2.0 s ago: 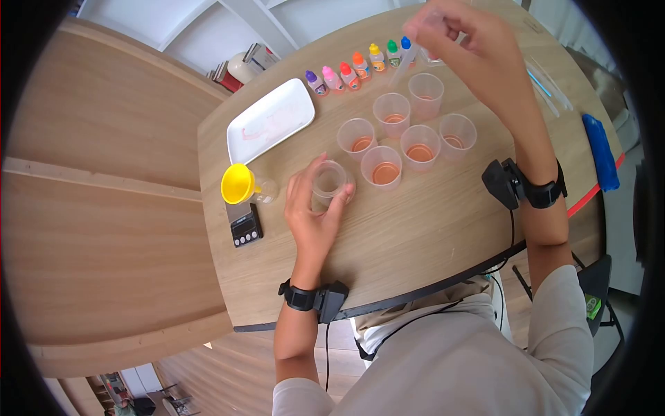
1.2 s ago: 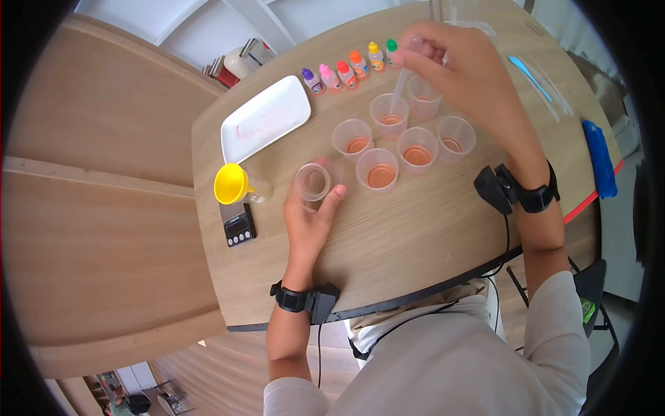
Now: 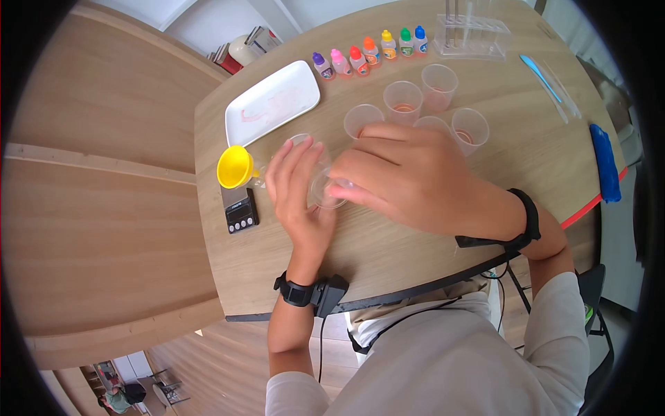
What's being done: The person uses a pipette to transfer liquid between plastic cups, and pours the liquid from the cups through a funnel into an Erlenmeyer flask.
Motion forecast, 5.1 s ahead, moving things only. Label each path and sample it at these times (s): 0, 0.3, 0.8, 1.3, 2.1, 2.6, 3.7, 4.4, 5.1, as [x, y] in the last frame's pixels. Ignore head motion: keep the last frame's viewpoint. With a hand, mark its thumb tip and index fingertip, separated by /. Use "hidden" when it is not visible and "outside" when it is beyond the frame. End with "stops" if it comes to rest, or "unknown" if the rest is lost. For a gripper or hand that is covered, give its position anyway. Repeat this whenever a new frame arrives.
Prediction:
clear plastic pipette: [341, 186] [483, 56] [455, 44] [455, 50] [448, 180] [346, 185] [415, 115] [408, 115] [341, 193]
clear Erlenmeyer flask: [317, 172] [319, 170] [322, 169] [324, 167] [325, 170] [326, 173] stops
left hand: [343, 173]/[320, 146] [337, 170]/[317, 145] [343, 172]/[323, 148] [345, 172]/[326, 150] [342, 174]/[324, 148] [355, 177]/[331, 148] [350, 175]/[334, 148] [352, 176]/[337, 149] [351, 180]/[340, 151]
right hand: [345, 190]/[353, 175] [457, 74]/[462, 54] [458, 22]/[476, 27] [458, 27]/[474, 32] [449, 180]/[456, 146] [351, 189]/[361, 178] [406, 97]/[428, 97] [404, 99]/[421, 93] [357, 196]/[357, 182]

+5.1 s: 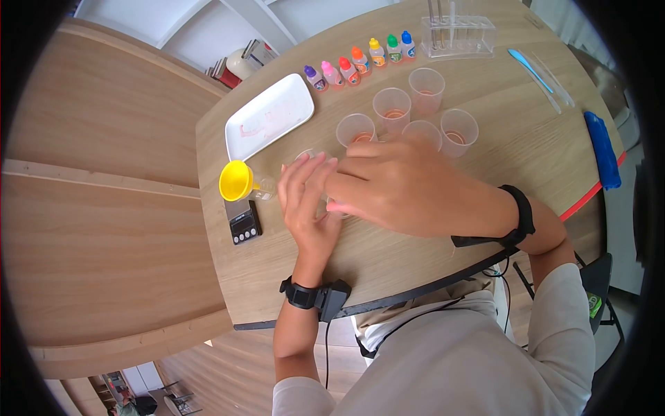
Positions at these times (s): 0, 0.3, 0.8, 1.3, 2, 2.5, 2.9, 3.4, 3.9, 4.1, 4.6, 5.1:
clear plastic pipette: [332, 201] [330, 196] [433, 100] [430, 103] [429, 106] [420, 98] [394, 166] [343, 198] hidden hidden hidden hidden
left hand: [344, 188]/[332, 161] [349, 186]/[333, 161] [348, 185]/[331, 161] [346, 185]/[330, 160] [346, 184]/[331, 160] [349, 185]/[333, 161] [348, 187]/[331, 161] [340, 195]/[332, 161] [357, 196]/[346, 166] stops
right hand: [348, 202]/[347, 189] [343, 202]/[342, 187] [429, 86]/[441, 84] [419, 83]/[444, 77] [418, 88]/[441, 78] [415, 73]/[434, 73] [383, 165]/[393, 153] [363, 202]/[365, 186] [359, 206]/[366, 195] [353, 212]/[362, 203] [360, 203]/[359, 199] [350, 217]/[365, 203]

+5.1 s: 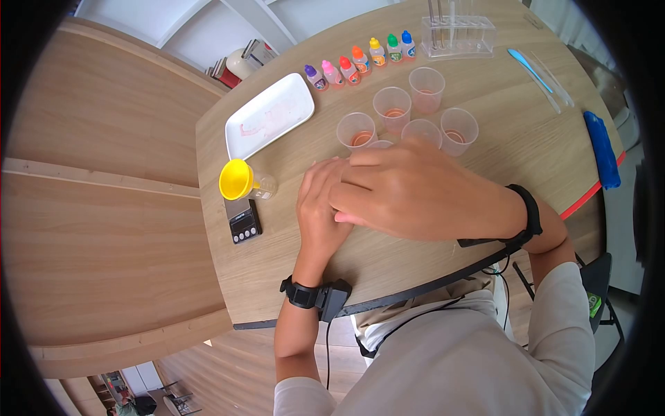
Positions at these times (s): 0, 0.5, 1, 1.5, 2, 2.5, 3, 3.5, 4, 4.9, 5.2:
clear plastic pipette: hidden hidden hidden [338, 199] [338, 199] [334, 212] [339, 188] [340, 183] [340, 186] [332, 198] [338, 186]
right hand: [352, 215]/[366, 201] [354, 211]/[360, 199] [359, 198]/[353, 185] [354, 197]/[353, 189] [352, 201]/[354, 191] [347, 209]/[348, 202] [342, 194]/[340, 183] [337, 196]/[347, 176] [337, 199]/[346, 180] [335, 207]/[345, 194] [338, 198]/[341, 182]

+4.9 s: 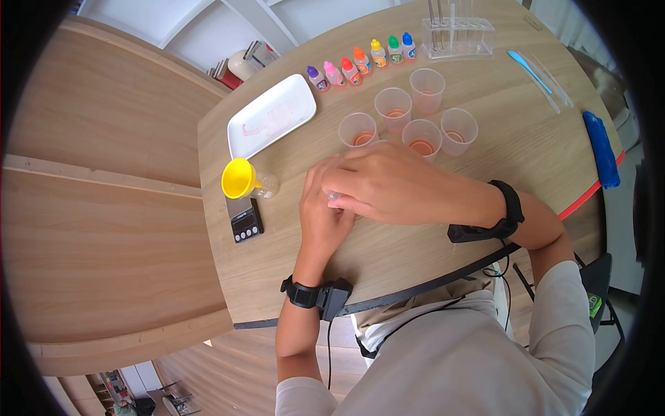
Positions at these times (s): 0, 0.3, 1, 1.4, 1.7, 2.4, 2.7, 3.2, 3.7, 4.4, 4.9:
clear plastic pipette: [335, 196] [340, 184] [357, 157] [399, 109] [391, 124] [384, 139] [391, 162] [355, 182] [348, 186] [343, 192] [345, 178]
left hand: [350, 199]/[346, 171] [356, 197]/[348, 169] [353, 188]/[344, 160] [359, 187]/[344, 161] [360, 187]/[343, 161] [352, 190]/[348, 159] [357, 191]/[347, 162] stops
right hand: [337, 204]/[347, 192] [340, 195]/[343, 180] [356, 165]/[370, 147] [394, 94]/[411, 88] [384, 111]/[403, 100] [382, 133]/[394, 120] [388, 166]/[391, 151] [360, 190]/[362, 175] [357, 191]/[360, 177] [351, 200]/[353, 188] [348, 189]/[356, 174]

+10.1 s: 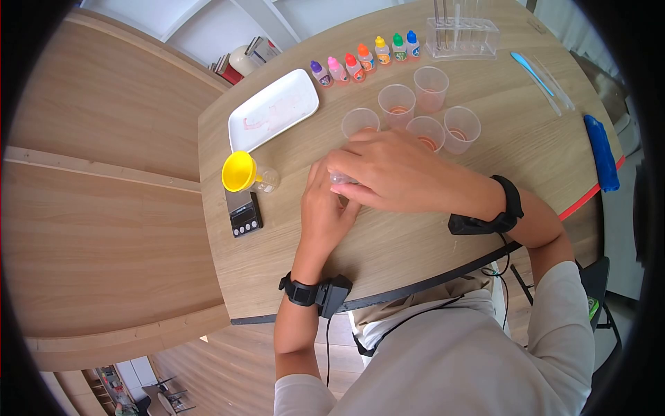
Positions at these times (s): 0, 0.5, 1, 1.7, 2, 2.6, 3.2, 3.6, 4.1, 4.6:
clear plastic pipette: [341, 180] [340, 180] [340, 180] [339, 180] [339, 180] [339, 179] [339, 179] [339, 180] [339, 179] [359, 145]
clear Erlenmeyer flask: [342, 190] [342, 190] [342, 189] [342, 190] [342, 190] [342, 191] [342, 190] [342, 190] [342, 189] [350, 176]

